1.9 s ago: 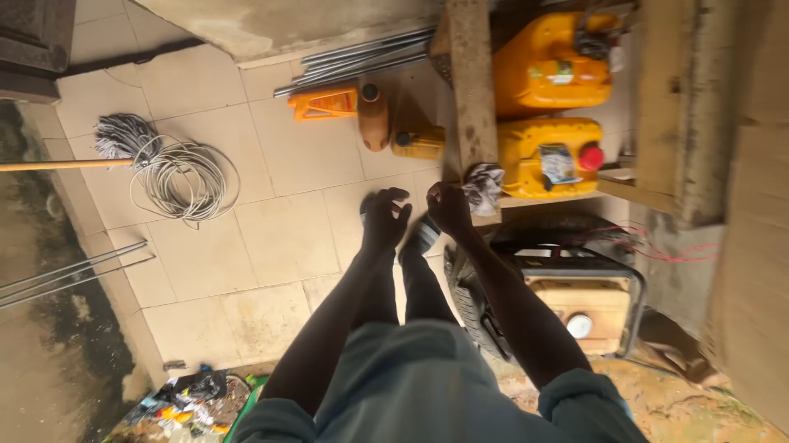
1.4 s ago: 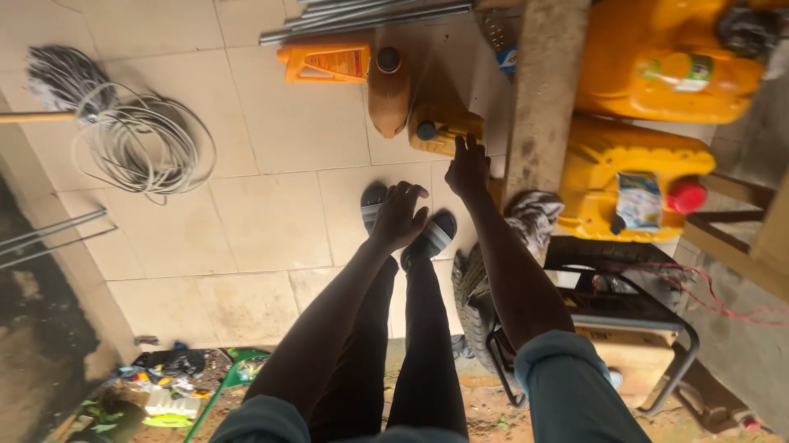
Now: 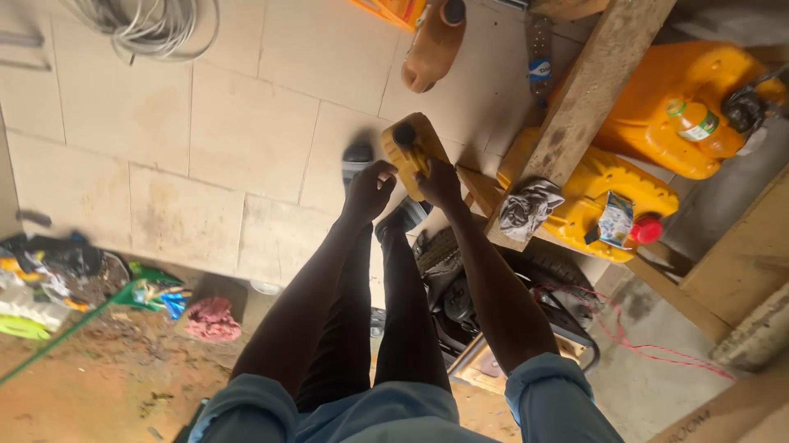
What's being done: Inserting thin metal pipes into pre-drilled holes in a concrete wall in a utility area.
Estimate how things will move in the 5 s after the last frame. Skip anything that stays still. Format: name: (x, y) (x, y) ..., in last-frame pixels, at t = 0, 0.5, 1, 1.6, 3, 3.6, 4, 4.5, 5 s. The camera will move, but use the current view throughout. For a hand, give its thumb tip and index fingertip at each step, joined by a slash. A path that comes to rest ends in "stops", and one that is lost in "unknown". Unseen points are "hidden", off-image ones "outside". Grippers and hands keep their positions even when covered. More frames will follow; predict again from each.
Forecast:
small yellow jerrycan with dark cap: (414, 153) (353, 171) (239, 211) (126, 250) (118, 244) (95, 233) (92, 233) outside outside
left hand: (391, 178)/(394, 169) (331, 208)/(331, 199) (215, 269)/(215, 258) (107, 307)/(109, 299) (18, 315)/(19, 311) outside outside outside (13, 287)/(6, 280)
right hand: (414, 174)/(426, 166) (365, 204)/(370, 177) (256, 248)/(255, 215) (139, 279)/(134, 256) (107, 257)/(104, 244) (77, 253)/(71, 239) (68, 256)/(62, 242) (64, 275)/(59, 265) (23, 270)/(13, 261)

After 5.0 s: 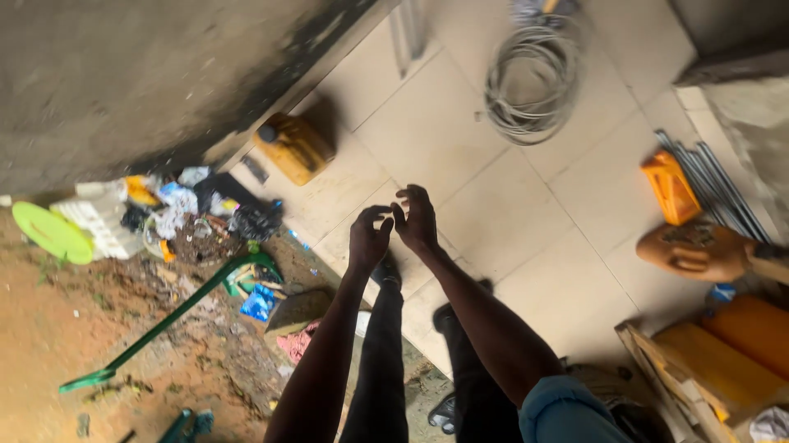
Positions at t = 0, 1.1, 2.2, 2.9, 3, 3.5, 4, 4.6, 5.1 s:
brown plastic jug with black cap: (697, 252) (697, 252) (697, 252) (697, 252) (697, 252) (702, 173) (701, 186) (668, 143) (603, 98)
left hand: (391, 219)/(389, 208) (720, 283)/(725, 270) outside (783, 197)/(781, 193) (779, 195)/(777, 192) (763, 185)/(762, 182) (756, 180)/(758, 178) (709, 153)/(707, 150) (591, 124)/(589, 119)
right hand: (393, 204)/(399, 193) (743, 305)/(764, 302) outside (731, 197)/(723, 205) (731, 194)/(723, 204) (724, 185)/(709, 187) (740, 187)/(710, 186) (705, 156)/(674, 162) (628, 113)/(606, 123)

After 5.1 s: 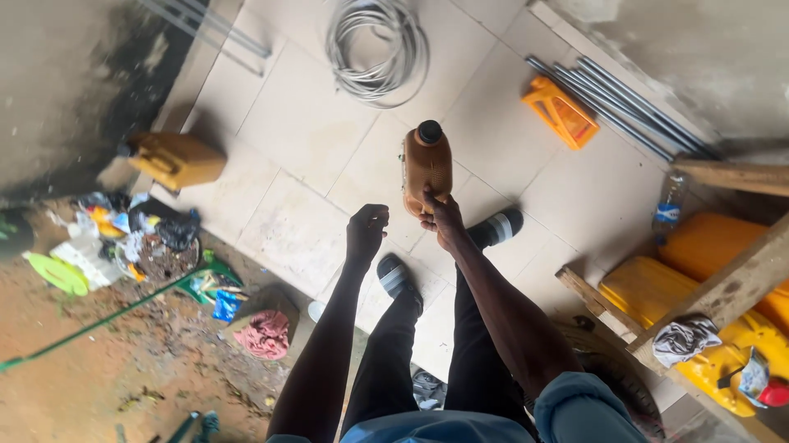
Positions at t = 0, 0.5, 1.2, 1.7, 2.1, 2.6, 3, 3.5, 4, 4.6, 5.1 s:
brown plastic jug with black cap: (427, 167) (342, 185) (281, 204) (249, 207) (239, 189) (232, 183) (233, 183) (187, 128) stops
left hand: (384, 215)/(386, 208) (309, 245)/(314, 238) (257, 271)/(258, 264) (210, 280)/(214, 274) (159, 265)/(161, 260) (145, 253)/(148, 248) (149, 254)/(152, 249) (162, 252)/(165, 246) (151, 233)/(152, 226) (195, 188)/(192, 175) (301, 147)/(303, 137)
right hand: (425, 189)/(428, 191) (335, 208)/(349, 209) (274, 240)/(283, 229) (238, 242)/(243, 233) (223, 222)/(227, 215) (220, 215)/(221, 205) (211, 214)/(214, 207) (234, 215)/(241, 203) (225, 203)/(235, 192) (251, 168)/(262, 159) (339, 137)/(348, 128)

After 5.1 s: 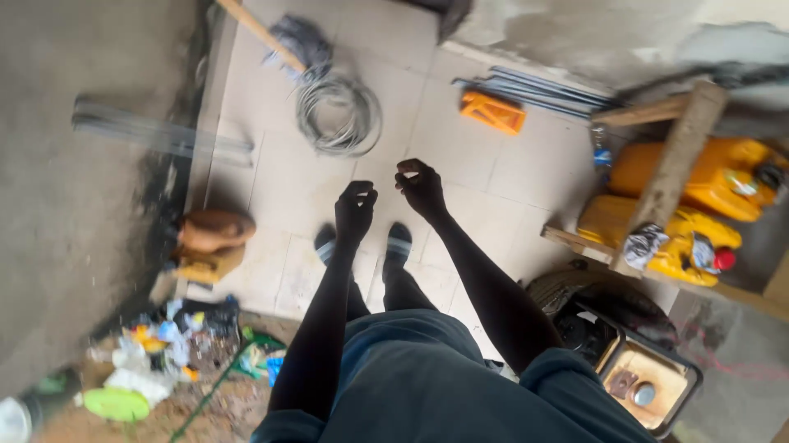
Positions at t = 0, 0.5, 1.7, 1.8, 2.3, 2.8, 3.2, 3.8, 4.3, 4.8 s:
orange oil bottle: (493, 112) (493, 112) (493, 112) (493, 112) (492, 108) (498, 86) (516, 52) (490, 52) (398, 160) (255, 277)
left hand: (374, 191)/(371, 184) (473, 140)/(471, 134) (473, 121)/(471, 118) (470, 123)/(468, 119) (463, 118)/(462, 116) (463, 120)/(461, 118) (461, 112)/(458, 110) (443, 125)/(444, 119) (379, 196)/(378, 191) (286, 289)/(286, 283)
right hand: (398, 174)/(399, 167) (493, 144)/(493, 139) (475, 134)/(480, 126) (469, 135)/(476, 123) (467, 138)/(470, 127) (477, 115)/(479, 109) (489, 90)/(493, 81) (467, 97)/(467, 93) (401, 181)/(396, 174) (292, 262)/(298, 251)

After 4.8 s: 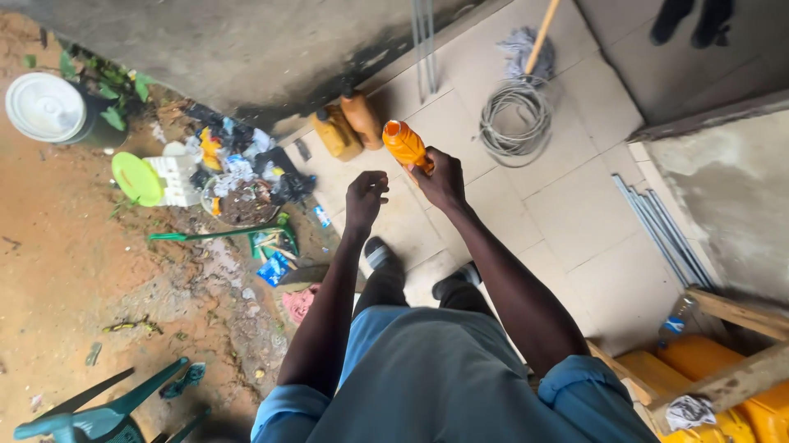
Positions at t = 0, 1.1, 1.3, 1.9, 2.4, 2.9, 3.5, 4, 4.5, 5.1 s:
orange oil bottle: (407, 145) (354, 138) (350, 143) (339, 151) (360, 58) stops
left hand: (384, 179)/(386, 175) (312, 162)/(313, 159) (315, 164)/(316, 161) (315, 172)/(316, 169) (317, 172)/(318, 170) (345, 155)/(348, 154) (365, 131)/(365, 128) (396, 143)/(397, 139) (485, 167)/(486, 163) (556, 177)/(557, 174)
right hand: (411, 164)/(420, 160) (350, 137)/(356, 139) (349, 145)/(353, 147) (338, 156)/(337, 157) (338, 162)/(341, 162) (366, 153)/(365, 157) (392, 128)/(390, 132) (425, 146)/(421, 147) (497, 174)/(490, 174) (559, 189)/(551, 187)

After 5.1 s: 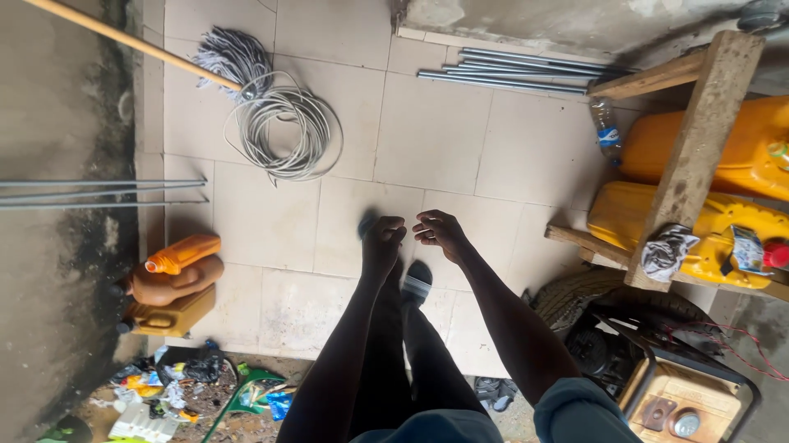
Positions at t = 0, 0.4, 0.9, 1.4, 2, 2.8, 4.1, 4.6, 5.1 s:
thin metal pipe: (502, 80) (502, 80) (502, 80) (502, 80) (471, 98) (429, 85) (394, 128) (323, 332) outside
thin metal pipe: (502, 84) (502, 84) (502, 84) (502, 84) (478, 114) (498, 106) stops
left hand: (402, 229)/(402, 222) (391, 176)/(390, 171) (389, 144)/(389, 141) (391, 144)/(391, 142) (392, 133)/(392, 132) (382, 138)/(384, 134) (402, 134)/(394, 110) (345, 267)/(340, 261) (267, 370)/(250, 358)
right hand: (422, 217)/(417, 219) (415, 174)/(410, 177) (417, 133)/(417, 132) (414, 123)/(416, 108) (413, 120)/(409, 114) (400, 107)/(387, 95) (388, 125)/(383, 112) (312, 300)/(307, 292) outside/(184, 438)

